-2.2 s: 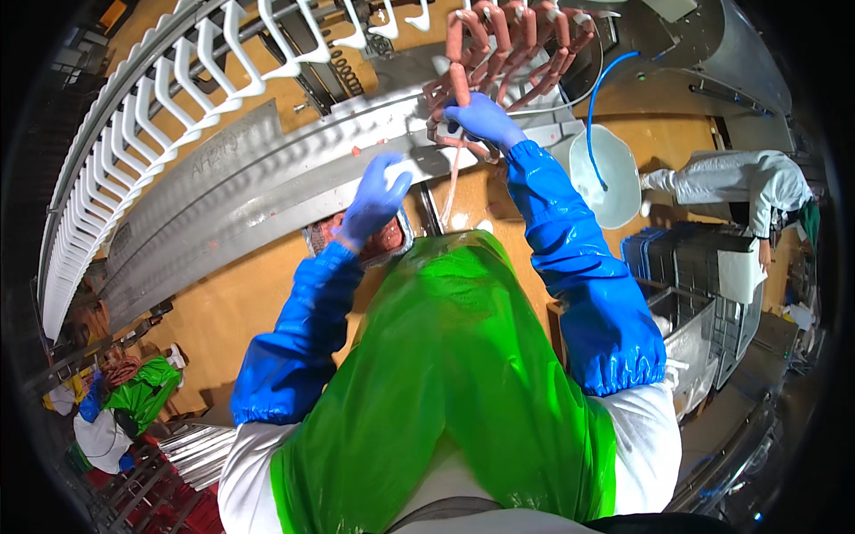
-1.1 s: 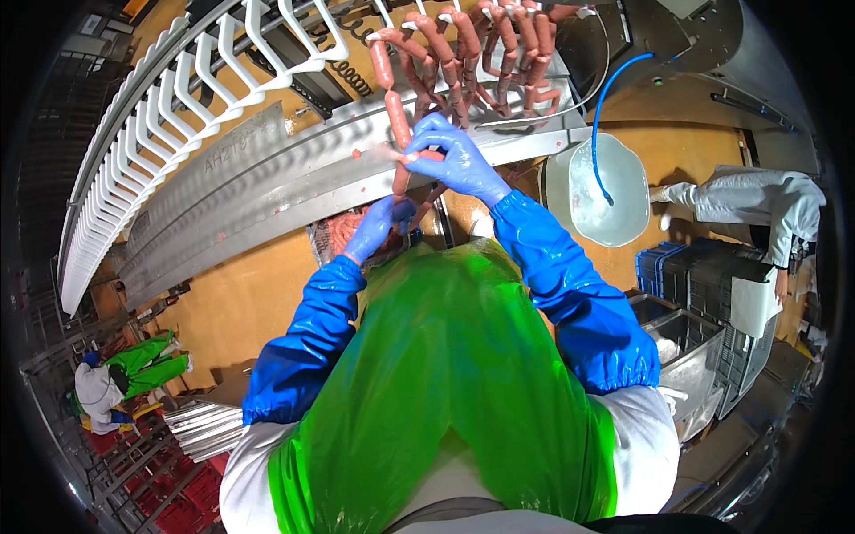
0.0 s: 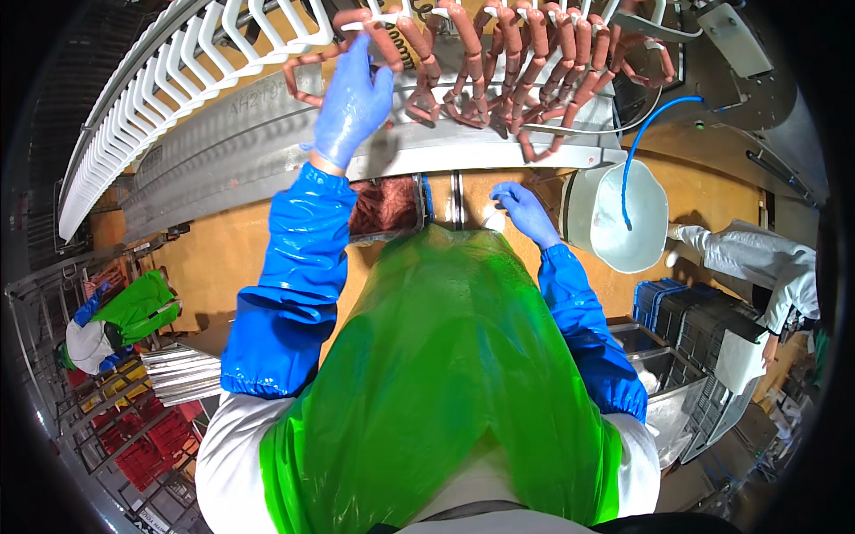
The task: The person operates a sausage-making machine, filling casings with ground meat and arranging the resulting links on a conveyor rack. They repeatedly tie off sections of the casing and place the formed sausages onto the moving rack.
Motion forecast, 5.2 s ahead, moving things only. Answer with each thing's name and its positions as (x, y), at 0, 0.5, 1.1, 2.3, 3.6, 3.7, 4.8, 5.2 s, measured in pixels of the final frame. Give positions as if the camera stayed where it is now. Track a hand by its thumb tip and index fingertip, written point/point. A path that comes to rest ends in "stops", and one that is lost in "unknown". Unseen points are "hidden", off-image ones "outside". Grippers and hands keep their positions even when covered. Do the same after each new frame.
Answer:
string of linked sausages: (434, 67) (478, 75) (478, 75) (468, 89) (481, 99) stops
scrap of sausage casing: (496, 202) (548, 213) (597, 225) stops
left hand: (389, 72)/(367, 44) (412, 218)/(405, 202) (448, 146)/(425, 116) (399, 150)/(399, 154) (427, 242)/(427, 244) (427, 243)/(427, 245) (433, 248)/(432, 250) (434, 248)/(432, 250)
right hand: (501, 195)/(495, 193) (531, 247)/(527, 243) (604, 225)/(600, 224) (596, 230)/(593, 233) stops

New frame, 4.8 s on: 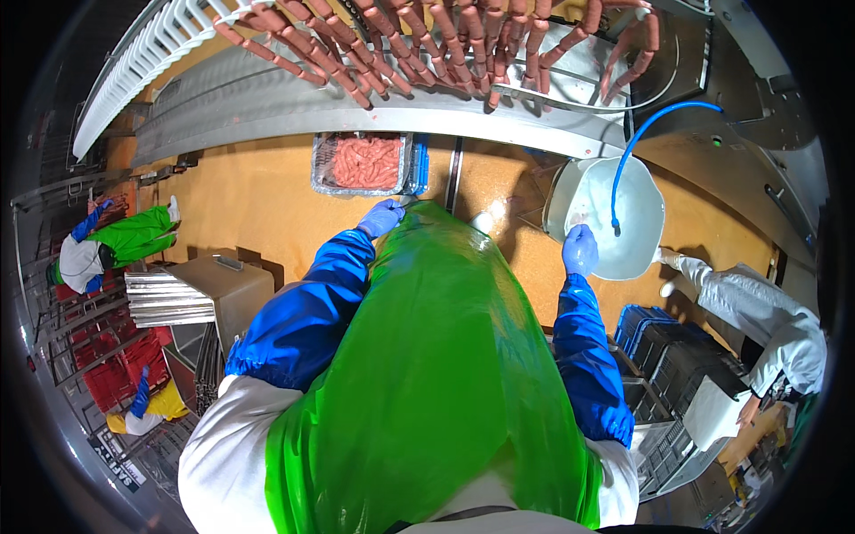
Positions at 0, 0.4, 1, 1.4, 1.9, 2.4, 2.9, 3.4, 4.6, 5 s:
string of linked sausages: (421, 47) (421, 47) (421, 47) (421, 47) (421, 47) (404, 12) (438, 4) outside outside (422, 3)
left hand: (404, 211)/(404, 213) (405, 210)/(404, 213) (403, 211)/(401, 215) (411, 207)/(410, 212) (517, 138)/(521, 147) (504, 139)/(506, 151) (505, 40)/(512, 41) outside/(551, 0) outside/(541, 3) outside
right hand: (580, 226)/(577, 233) (579, 225)/(576, 232) (577, 227)/(575, 232) (575, 227)/(575, 233) (602, 208)/(593, 204) (582, 27)/(592, 12) (519, 27)/(526, 27) (537, 19)/(525, 29) (523, 29)/(506, 40) (528, 66)/(533, 62)

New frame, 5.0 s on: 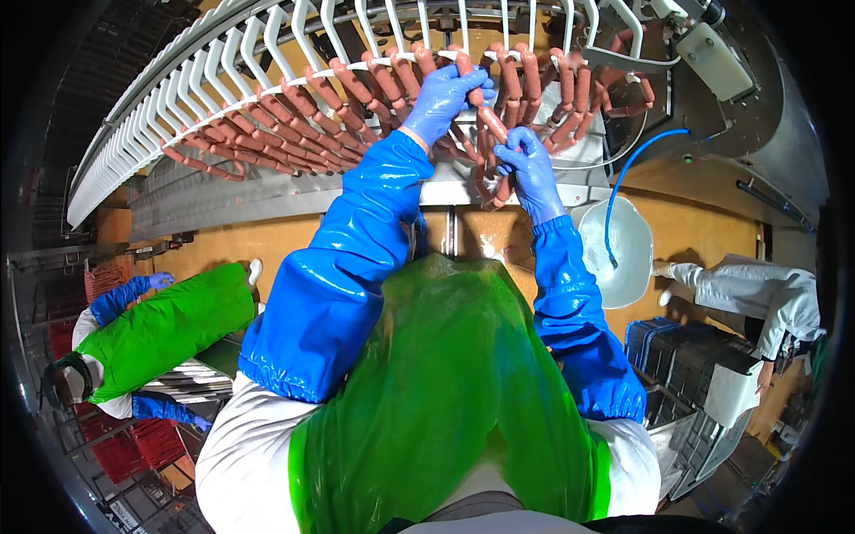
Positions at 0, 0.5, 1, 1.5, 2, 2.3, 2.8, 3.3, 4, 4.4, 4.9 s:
string of linked sausages: (387, 107) (403, 112) (389, 121) (391, 124) (346, 108) (375, 115) (330, 143) (314, 141) (325, 124) (325, 150) (312, 145)
left hand: (480, 72)/(485, 75) (458, 106)/(464, 104) (422, 142)/(429, 152) (428, 184)/(434, 186) (415, 220)/(412, 227) (409, 231)/(407, 231) (353, 250)/(354, 260) (368, 238)/(372, 241) stops
right hand: (495, 150)/(500, 144) (506, 163)/(504, 154) (653, 109)/(651, 105) (616, 66)/(608, 54) (447, 60)/(444, 55) (559, 47)/(561, 43) (648, 93)/(637, 96) (657, 76)/(637, 83) (661, 77)/(648, 76) (647, 78)/(644, 68) (663, 80)/(655, 71)

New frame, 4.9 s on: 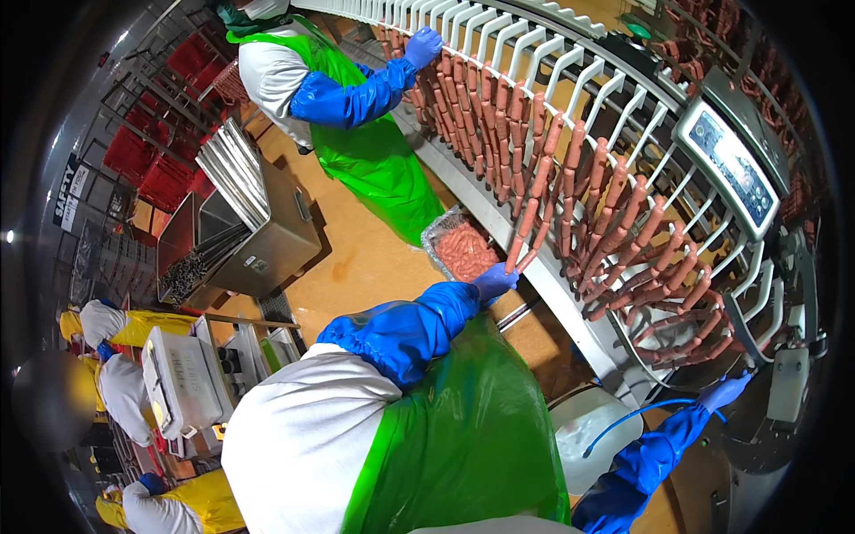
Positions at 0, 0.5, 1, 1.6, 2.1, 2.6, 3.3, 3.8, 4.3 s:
string of linked sausages: (541, 180) (540, 187) (553, 179) (619, 224) (600, 200) (583, 210) (561, 207) (567, 204) (556, 186)
left hand: (519, 277)/(517, 280) (499, 258)/(495, 267) (494, 246)/(491, 246) (681, 289)/(684, 272) (623, 275)/(612, 275) (578, 318)/(569, 323) (540, 327)/(546, 328) (566, 343)/(554, 339) (549, 325)/(571, 311)
right hand: (746, 376)/(746, 368) (746, 361)/(746, 357) (705, 346)/(695, 341) (682, 332)/(672, 328) (705, 324)/(710, 301) (612, 387)/(599, 381) (554, 337)/(553, 326) (564, 339)/(578, 331) (559, 345)/(545, 340)

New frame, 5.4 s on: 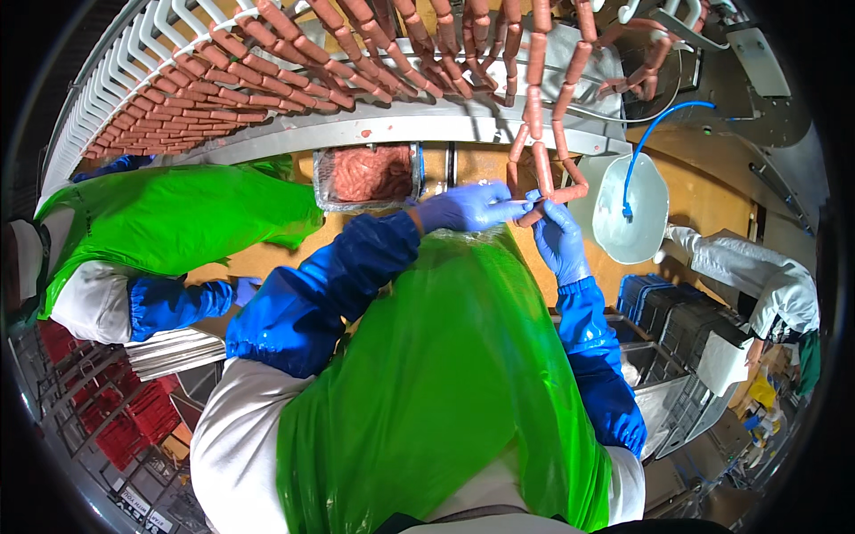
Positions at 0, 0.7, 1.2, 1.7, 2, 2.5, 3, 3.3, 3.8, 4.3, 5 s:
string of linked sausages: (361, 67) (386, 45) (370, 46) (365, 42) (348, 48) (363, 17) stops
string of linked sausages: (648, 60) (648, 60) (648, 60) (648, 60) (648, 60) (646, 50) (609, 67) (612, 69) (579, 61) (569, 54) (589, 57)
left hand: (509, 202)/(503, 190) (526, 203)/(524, 208) (561, 183)/(556, 175) (527, 145)/(526, 142) (491, 120)/(485, 120) (588, 23)/(630, 53) (568, 27)/(572, 43) (553, 22)/(559, 28) (530, 51)/(544, 70) (507, 47)/(505, 78) (547, 98)/(544, 110)
right hand: (550, 200)/(537, 194) (540, 189)/(530, 188) (558, 152)/(552, 147) (534, 123)/(537, 123) (589, 41)/(610, 39) (640, 61)/(613, 64) (599, 130)/(581, 136) (610, 111)/(606, 99) (574, 92)/(563, 110) (544, 91)/(533, 104) (511, 97)/(507, 85)

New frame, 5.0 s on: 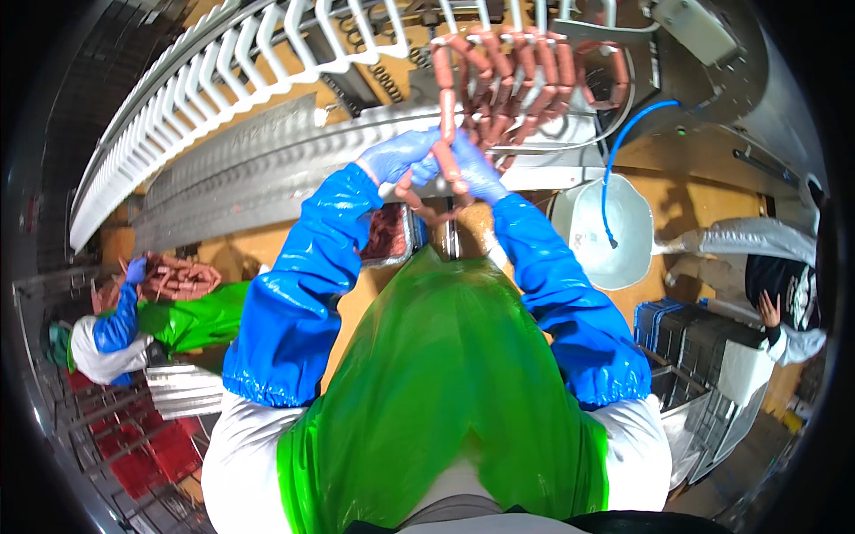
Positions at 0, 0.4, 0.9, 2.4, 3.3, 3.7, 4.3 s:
string of linked sausages: (492, 93) (471, 95) (471, 94) (442, 101) (449, 82) (442, 86) (458, 89)
left hand: (446, 152)/(451, 163) (422, 158)/(429, 166) (403, 157)/(411, 170) (385, 163)/(400, 175) (326, 178)/(327, 190) (289, 79)/(290, 77) (514, 192)/(525, 168)
right hand: (432, 156)/(431, 144) (441, 168)/(441, 187) (381, 139)/(378, 143) (408, 144)/(404, 147) (454, 120)/(447, 116) outside (688, 104)/(677, 95)

